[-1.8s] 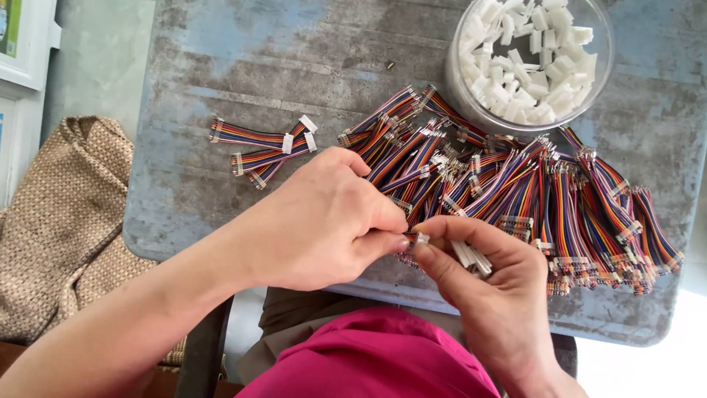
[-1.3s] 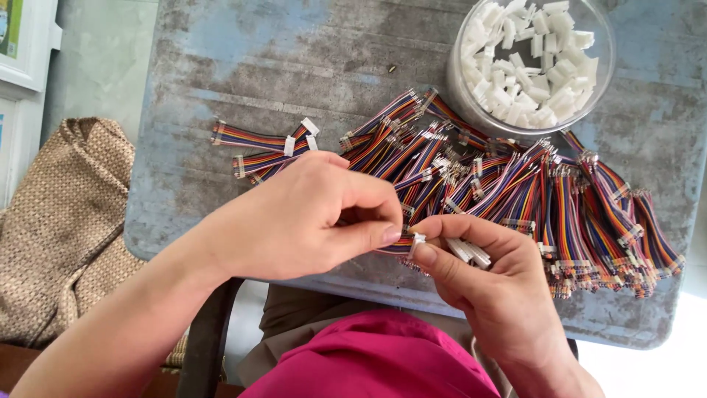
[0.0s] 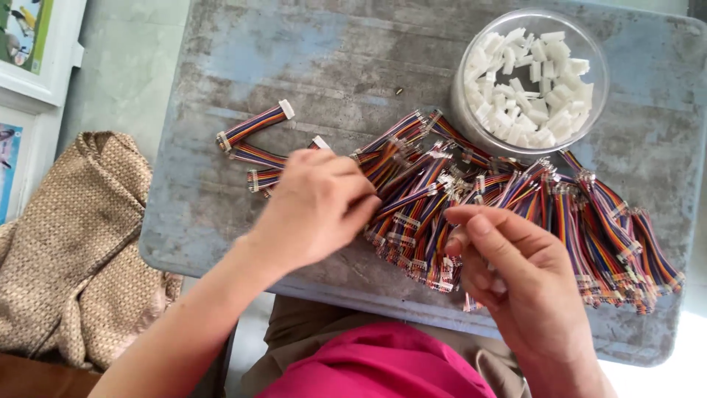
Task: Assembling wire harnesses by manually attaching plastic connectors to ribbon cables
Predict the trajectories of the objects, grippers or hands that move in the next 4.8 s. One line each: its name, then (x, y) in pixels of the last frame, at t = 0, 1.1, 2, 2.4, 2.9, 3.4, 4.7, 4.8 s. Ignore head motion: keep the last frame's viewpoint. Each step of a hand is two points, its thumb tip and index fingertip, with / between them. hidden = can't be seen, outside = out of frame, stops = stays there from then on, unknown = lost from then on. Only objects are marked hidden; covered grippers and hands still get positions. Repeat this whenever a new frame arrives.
rainbow ribbon cable: hidden (409, 234) (440, 244) (407, 295) (397, 297) (405, 259) (376, 260) (376, 258)
white plastic connector: hidden hidden hidden hidden hidden hidden (439, 232) (431, 243)
bunch of white plastic connectors: (494, 276) (452, 292) (511, 266) (502, 266) (490, 267) (478, 268) (463, 274) (469, 290)
left hand: (380, 199)/(363, 203) (429, 235)/(444, 236) (447, 256)/(440, 270) (443, 274)/(457, 287) (449, 262)/(442, 278) (431, 243)/(448, 239) (411, 275)/(431, 271) (410, 273)/(424, 275)
right hand: (477, 224)/(452, 213) (402, 287)/(417, 315) (454, 237)/(438, 234) (455, 250)/(432, 241) (446, 227)/(428, 233) (469, 215)/(475, 282) (447, 239)/(425, 223) (439, 255)/(418, 230)

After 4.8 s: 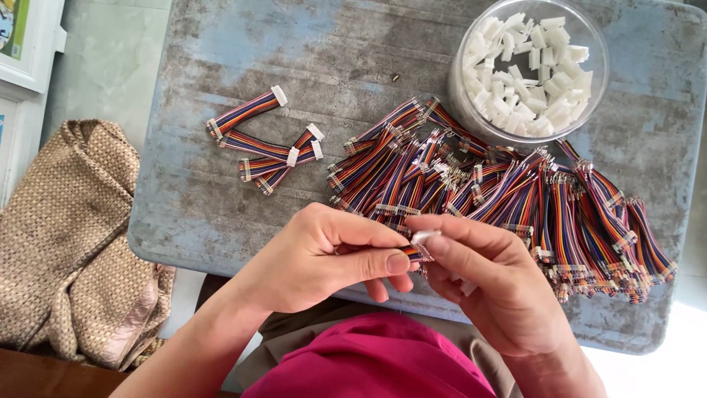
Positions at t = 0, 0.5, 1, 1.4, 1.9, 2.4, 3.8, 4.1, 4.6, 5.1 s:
rainbow ribbon cable: (370, 251) (379, 270) (411, 266) (410, 265) (411, 267) (410, 257) (404, 244) (405, 239) (411, 224) (407, 218)
white plastic connector: (425, 235) (424, 249) (436, 266) (432, 263) (434, 264) (428, 256) (420, 245) (418, 239) (432, 228) (424, 226)
bunch of white plastic connectors: (464, 283) (455, 256) hidden hidden hidden (489, 262) (475, 267) hidden hidden hidden
left hand: (405, 265)/(419, 268) (414, 290)/(424, 296) (411, 277)/(408, 292) (408, 277)/(394, 294) (406, 279)/(391, 293) (406, 269)/(387, 283) (400, 249)/(366, 256) (401, 243)/(373, 257) (400, 227)/(395, 231) (403, 230)/(394, 239)
right hand: (434, 247)/(413, 223) (426, 266)/(406, 212) (448, 272)/(425, 254) (441, 270)/(422, 249) (438, 274)/(427, 249) (431, 262)/(424, 248) (418, 255)/(413, 241) (414, 249)/(409, 236) (438, 236)/(434, 218) (430, 235)/(422, 220)

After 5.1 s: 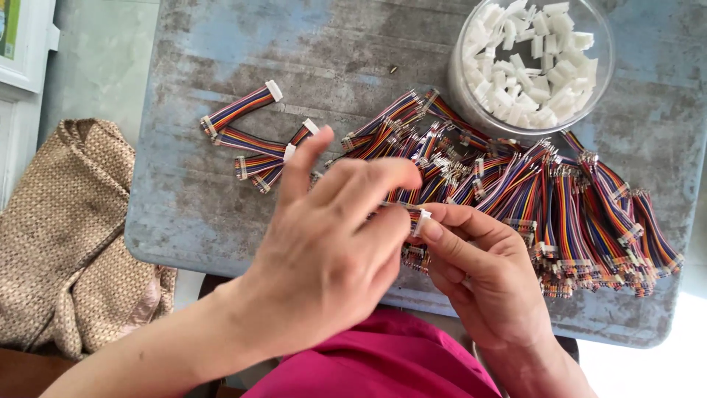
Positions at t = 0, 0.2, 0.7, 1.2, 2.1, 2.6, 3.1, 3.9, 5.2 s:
rainbow ribbon cable: (403, 214) (409, 216) (409, 216) (406, 225) (274, 106) stops
rainbow ribbon cable: hidden hidden hidden hidden hidden (400, 198) (386, 198) (400, 234) (376, 266)
white plastic connector: (422, 221) (425, 221) (421, 216) (423, 224) (314, 109) stops
left hand: (400, 226)/(390, 236) (397, 221)/(392, 235) (398, 217)/(403, 225) (399, 223)/(382, 235) (384, 197)/(356, 206) (411, 251)/(416, 258) (397, 195)/(426, 194) (420, 227)/(429, 239) (407, 272)/(408, 281)
right hand: (429, 230)/(421, 214) (433, 232)/(426, 209) (426, 223)/(418, 210) (425, 233)/(420, 213) (479, 203)/(453, 193) (403, 247)/(390, 264) (418, 266)/(404, 248) (460, 201)/(417, 188) (443, 257)/(425, 247)

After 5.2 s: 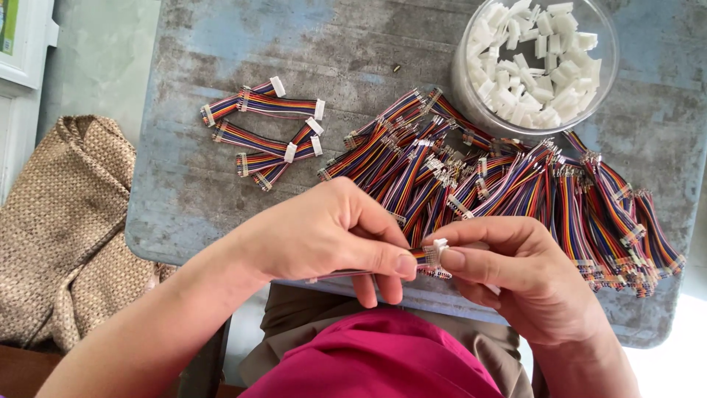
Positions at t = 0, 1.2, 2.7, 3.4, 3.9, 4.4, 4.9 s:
rainbow ribbon cable: (381, 265) (411, 242) (407, 228) (280, 119) stops
rainbow ribbon cable: hidden hidden hidden hidden (435, 209) (411, 234) (403, 282)
white plastic connector: (440, 251) (425, 246) (421, 229) (316, 109) stops
bunch of white plastic connectors: (490, 286) (479, 254) (463, 249) (518, 247) hidden hidden hidden
left hand: (412, 272)/(413, 281) (410, 254)/(389, 273) (401, 231)/(368, 245) (415, 230)/(372, 205) (416, 248)/(428, 208) (430, 207)/(453, 209) (443, 259)/(448, 278)
right hand: (447, 257)/(429, 247) (424, 257)/(418, 239) (412, 239)/(412, 228) (502, 179)/(480, 164) (408, 254)/(414, 282) (418, 285)/(426, 313) (469, 234)/(442, 226)

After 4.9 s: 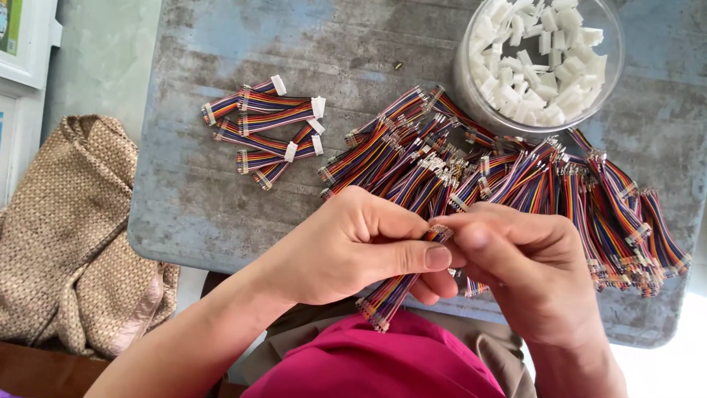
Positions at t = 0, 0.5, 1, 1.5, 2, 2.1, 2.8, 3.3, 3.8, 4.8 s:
rainbow ribbon cable: (402, 281) (382, 262) (389, 255) (383, 234) (413, 256) (414, 255) (413, 253) (412, 252) (412, 250) (409, 238)
white plastic connector: hidden hidden hidden (445, 218) (441, 242) (439, 247) (435, 250) (434, 252) (433, 252) (435, 238)
bunch of white plastic connectors: hidden hidden hidden (475, 259) (493, 280) (494, 285) (473, 247) (473, 245) (491, 288) (481, 248)
left hand: (442, 258)/(448, 277) (432, 240)/(441, 248) (429, 241)/(430, 263) (412, 249)/(416, 266) (413, 265)/(414, 281) (414, 262)/(410, 280) (411, 260)/(395, 282) (409, 264)/(392, 282) (411, 260)/(399, 276) (413, 258)/(403, 273)
right hand: (469, 233)/(442, 225) (456, 220)/(421, 217) (446, 218)/(423, 217) (465, 205)/(426, 211) (450, 253)/(433, 228) (449, 262)/(432, 233) (442, 259)/(430, 240) (445, 258)/(427, 236) (444, 263)/(429, 237) (439, 249)/(437, 235)

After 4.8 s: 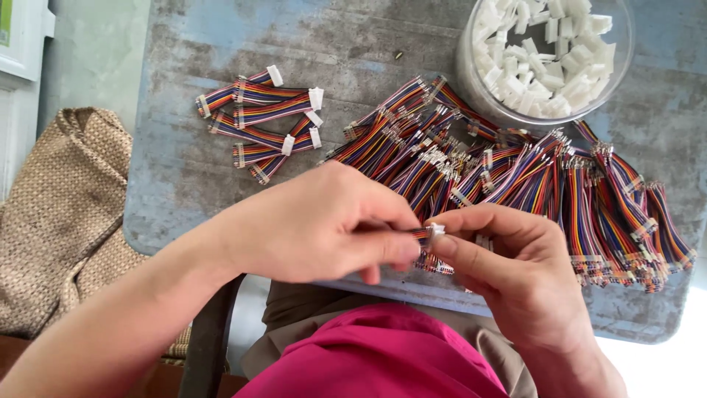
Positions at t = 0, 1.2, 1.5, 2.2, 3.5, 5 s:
rainbow ribbon cable: (409, 234) (404, 226) (364, 197) (276, 81) stops
rainbow ribbon cable: hidden hidden hidden (421, 205) (367, 223) (418, 352)
white plastic connector: (435, 233) (420, 227) (392, 186) (317, 68) stops
bunch of white plastic connectors: (483, 243) (462, 242) hidden hidden (462, 268) hidden
left hand: (412, 255)/(402, 270) (399, 234)/(360, 250) (373, 198)/(363, 220) (384, 231)/(373, 253) (368, 242)/(365, 266) (456, 347)/(475, 343)
right hand: (439, 245)/(437, 230) (412, 240)/(416, 227) (423, 218)/(412, 193) (430, 245)/(402, 240) (454, 208)/(424, 169) (460, 287)/(427, 285)

